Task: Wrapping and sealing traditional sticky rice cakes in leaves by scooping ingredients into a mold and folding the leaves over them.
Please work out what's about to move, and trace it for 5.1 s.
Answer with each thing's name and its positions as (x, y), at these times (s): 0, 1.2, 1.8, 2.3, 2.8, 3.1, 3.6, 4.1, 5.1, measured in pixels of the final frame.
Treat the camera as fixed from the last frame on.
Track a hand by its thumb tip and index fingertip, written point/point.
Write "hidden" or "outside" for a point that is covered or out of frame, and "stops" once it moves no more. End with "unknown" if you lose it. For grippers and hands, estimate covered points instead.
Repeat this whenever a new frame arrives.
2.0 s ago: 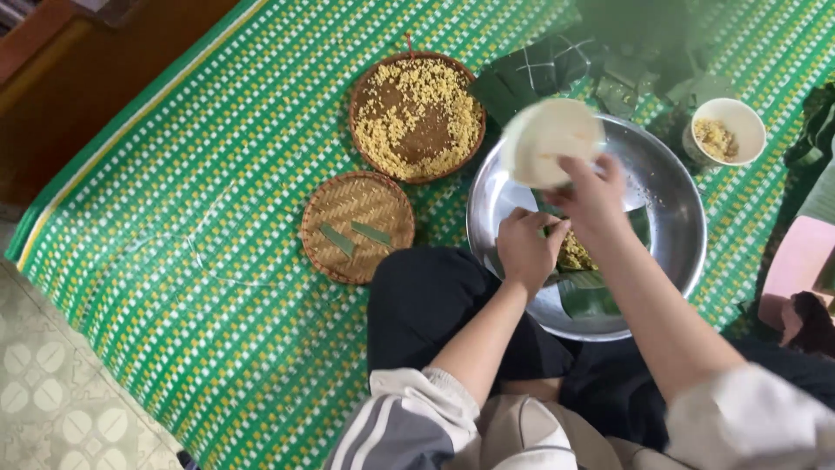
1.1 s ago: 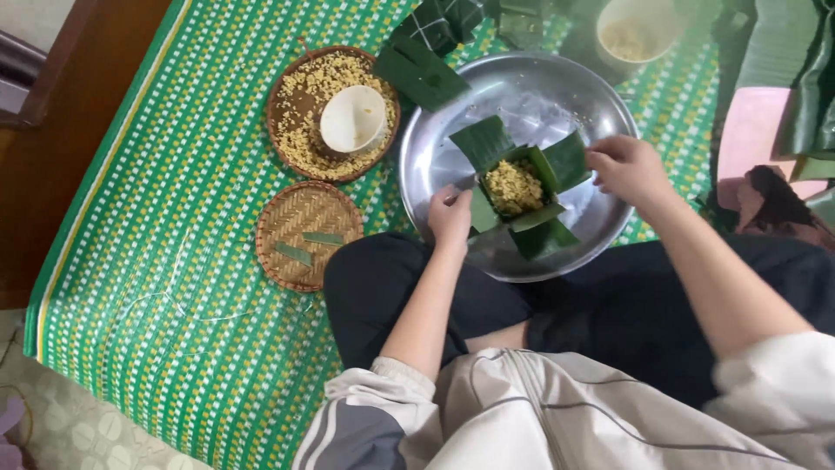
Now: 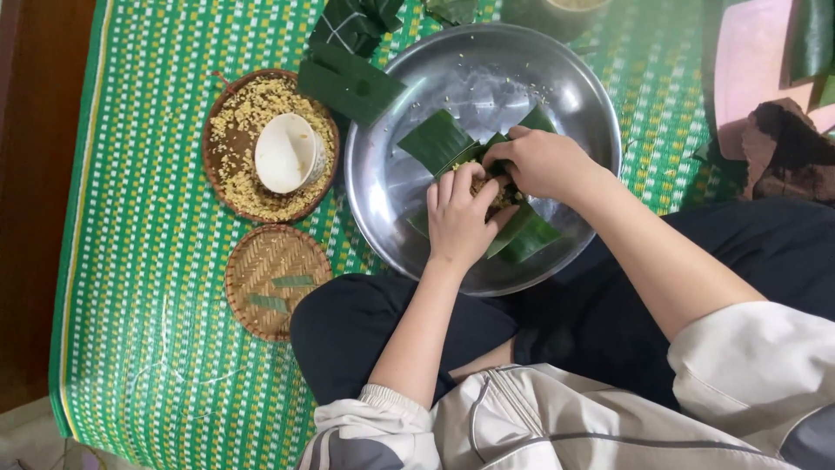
left hand: (519, 205)/(492, 190) (488, 201)/(486, 186) (506, 205)/(491, 206) (511, 212)/(503, 206) (499, 192)/(485, 197) (498, 191)/(489, 199) (509, 204)/(510, 192) (511, 205)/(510, 190) (501, 204)/(493, 194)
right hand: (511, 165)/(493, 158) (530, 194)/(522, 189) (499, 176)/(493, 170) (497, 177)/(495, 169) (504, 172)/(502, 169) (505, 168)/(503, 167) (509, 159)/(501, 151) (517, 161)/(510, 152) (516, 165)/(513, 160)

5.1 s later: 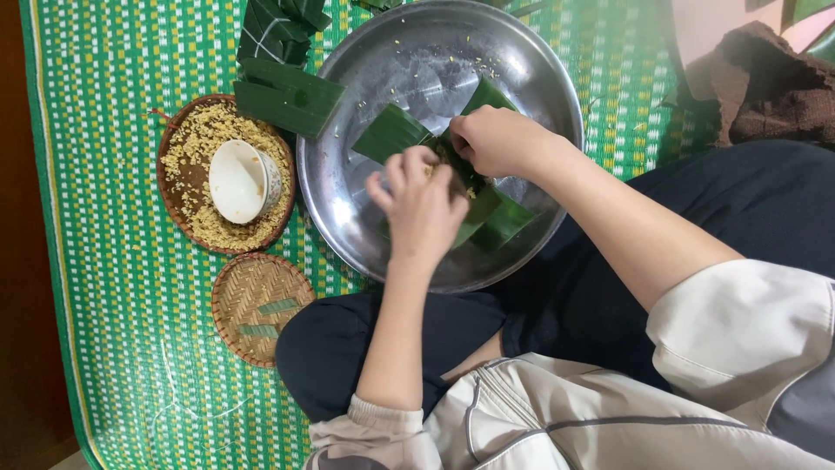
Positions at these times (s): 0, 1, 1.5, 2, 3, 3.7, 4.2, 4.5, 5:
leaf-wrapped rice cake in square mold: (445, 176) (443, 175) (442, 177) (437, 180) (443, 181) (442, 183) (437, 185) (432, 189) (432, 193)
left hand: (459, 198)/(448, 190) (467, 210)/(470, 187) (453, 176)/(443, 175) (422, 174)/(419, 177) (481, 199)/(469, 195) (428, 183)/(427, 177) (413, 179)/(413, 166) (413, 178)/(390, 138) (414, 188)/(412, 169)
right hand: (468, 151)/(466, 145) (473, 155)/(467, 147) (467, 155)/(468, 149) (465, 157)/(467, 153) (473, 152)/(464, 142) (467, 154)/(467, 151) (456, 150)/(446, 112) (454, 146)/(452, 123) (476, 145)/(483, 141)

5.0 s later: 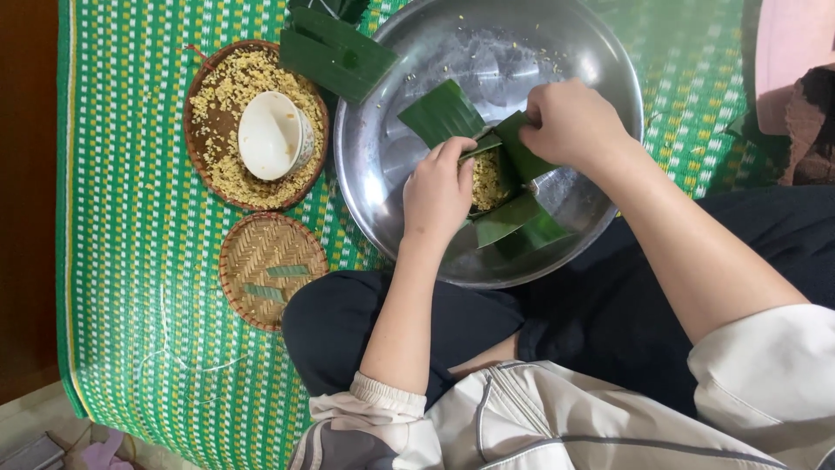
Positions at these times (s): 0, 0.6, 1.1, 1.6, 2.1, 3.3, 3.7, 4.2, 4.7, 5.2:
leaf-wrapped rice cake in square mold: (483, 176) (481, 177) (484, 177) (476, 180) (472, 174) (479, 172) (478, 166) (483, 173) (478, 186) (456, 206)
left hand: (468, 167)/(469, 147) (488, 190)/(485, 149) (498, 194)/(487, 156) (441, 155)/(431, 135) (418, 189)/(380, 185) (477, 203)/(430, 172) (529, 184)/(470, 152) (538, 178)/(481, 147) (484, 206)/(444, 164) (437, 221)/(423, 194)
right hand: (536, 134)/(544, 130) (531, 131)/(538, 128) (528, 132)/(538, 131) (496, 153)/(526, 129) (519, 152)/(531, 141) (505, 167)/(458, 142) (522, 154)/(451, 133) (525, 158)/(453, 135) (516, 184)/(509, 143) (492, 207)/(468, 156)

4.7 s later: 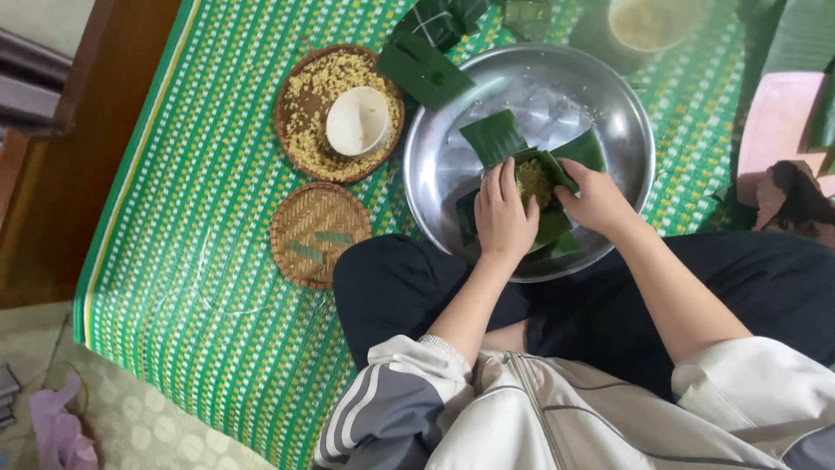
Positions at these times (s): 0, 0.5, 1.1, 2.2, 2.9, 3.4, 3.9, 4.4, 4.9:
leaf-wrapped rice cake in square mold: (528, 185) (513, 191) (503, 185) (513, 192) (522, 185) (521, 190) (526, 184) (527, 181) (524, 190)
left hand: (532, 199)/(511, 158) (496, 199)/(490, 176) (497, 190)/(483, 159) (483, 197)/(463, 169) (524, 230)/(518, 207) (516, 198)/(514, 181) (537, 232)/(528, 196) (534, 228)/(528, 195) (502, 225)/(478, 182)
right hand: (557, 192)/(557, 161) (542, 198)/(535, 154) (520, 228)/(511, 177) (570, 177)/(568, 136) (578, 225)/(558, 191) (543, 202)/(550, 187) (544, 226)/(528, 185) (544, 234)/(530, 191) (574, 212)/(543, 159)

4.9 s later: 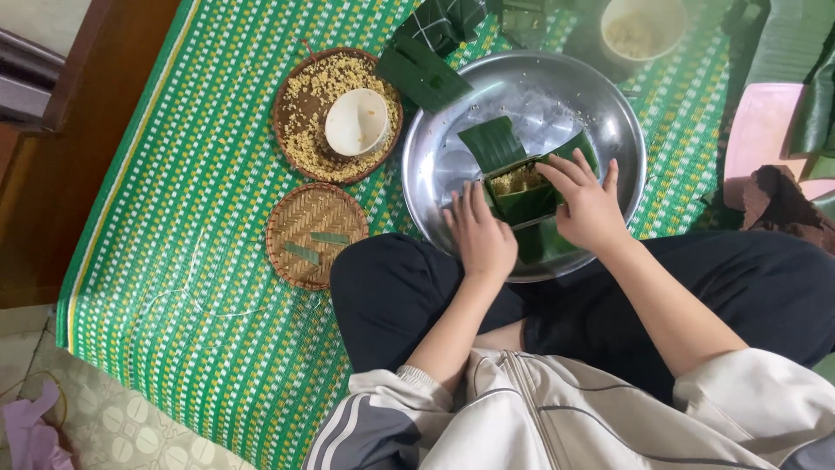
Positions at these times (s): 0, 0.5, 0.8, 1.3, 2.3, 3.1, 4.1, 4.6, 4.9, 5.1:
leaf-wrapped rice cake in square mold: (522, 191) (523, 189) (518, 188) (519, 184) (529, 180) (546, 162) stops
torn banana leaf scrap: hidden hidden hidden hidden hidden (587, 4) outside (658, 58) (605, 175) (604, 168)
left hand: (500, 225)/(477, 182) (513, 220)/(521, 230) (517, 218)/(518, 226) (509, 211)/(487, 202) (495, 204)/(460, 195) (483, 178)/(464, 169) (488, 169)/(464, 166) (564, 209)/(511, 150) (621, 241)/(580, 172) (580, 191)/(563, 177)
right hand: (567, 213)/(540, 162) (564, 188)/(554, 195) (564, 190)/(566, 185) (545, 186)/(559, 177) (559, 190)/(562, 186) (572, 27)/(580, 8) outside (632, 179)/(643, 122) (586, 300)/(574, 273) (674, 329)/(656, 310)

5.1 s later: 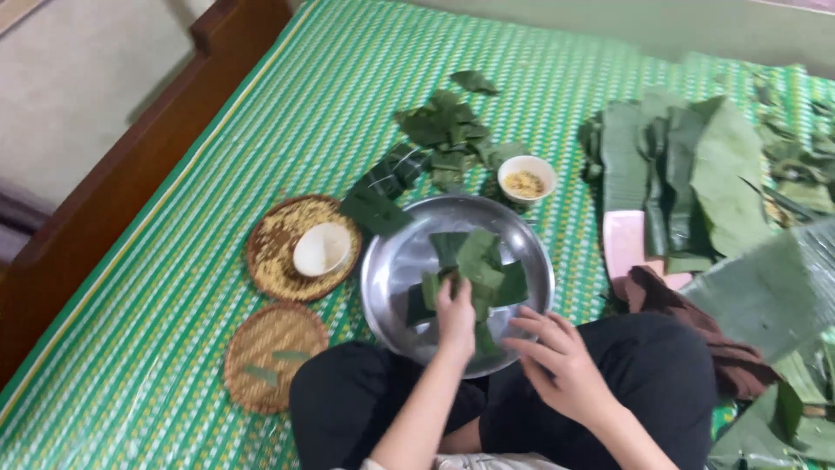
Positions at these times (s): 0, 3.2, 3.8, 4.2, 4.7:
square leaf piece with rice grains: hidden (767, 441) outside outside (773, 314)
left hand: (463, 280)/(454, 275) (386, 310)/(376, 285) (488, 291)/(487, 269) (767, 334)/(758, 299) (754, 300)/(764, 312)
right hand: (525, 359)/(508, 342) (769, 453)/(807, 456) outside outside outside/(811, 289)

